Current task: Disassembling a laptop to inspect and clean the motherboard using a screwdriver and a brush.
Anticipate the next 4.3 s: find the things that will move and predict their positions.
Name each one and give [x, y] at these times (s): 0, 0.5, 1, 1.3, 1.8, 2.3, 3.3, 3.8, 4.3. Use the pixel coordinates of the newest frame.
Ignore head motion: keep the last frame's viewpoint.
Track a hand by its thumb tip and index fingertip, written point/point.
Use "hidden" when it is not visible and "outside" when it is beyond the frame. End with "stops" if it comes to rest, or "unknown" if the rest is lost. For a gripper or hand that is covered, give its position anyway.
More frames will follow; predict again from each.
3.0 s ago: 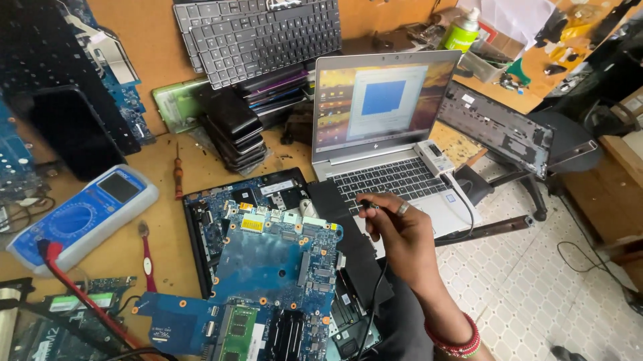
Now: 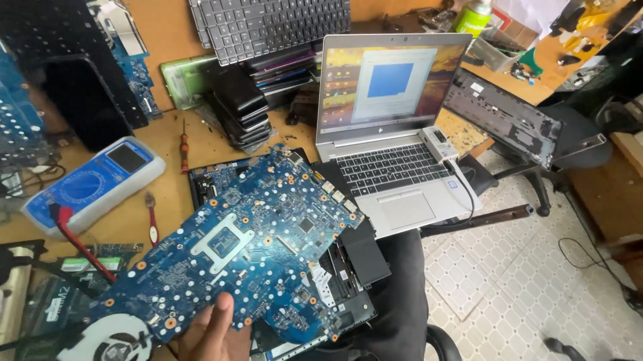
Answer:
blue laptop motherboard with cooling fan: [239, 251] [227, 246] [226, 249] [230, 250] [238, 257] [243, 259] [253, 257] stops
black power adapter cable: hidden outside outside outside outside outside outside [322, 360] outside
left hand: [220, 295]/[215, 308] [214, 301]/[193, 332] [216, 308]/[185, 340] [225, 310]/[206, 320] [233, 324]/[214, 332] [237, 323]/[205, 335] [250, 312]/[224, 334] [252, 317]/[225, 350] [249, 322]/[231, 326]

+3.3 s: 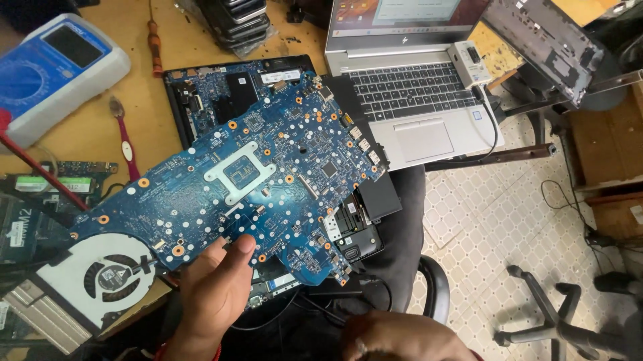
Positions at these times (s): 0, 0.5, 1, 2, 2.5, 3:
black power adapter cable: [342, 299] [334, 304] [342, 310] [346, 310] [365, 303] [382, 304]
left hand: [246, 246]/[218, 266] [249, 250]/[220, 283] [245, 255]/[225, 259] [247, 245]/[222, 276] [246, 245]/[207, 269] [245, 249]/[202, 273]
right hand: outside outside outside/[320, 335] [274, 352]/[269, 348] [479, 304]/[506, 347] outside

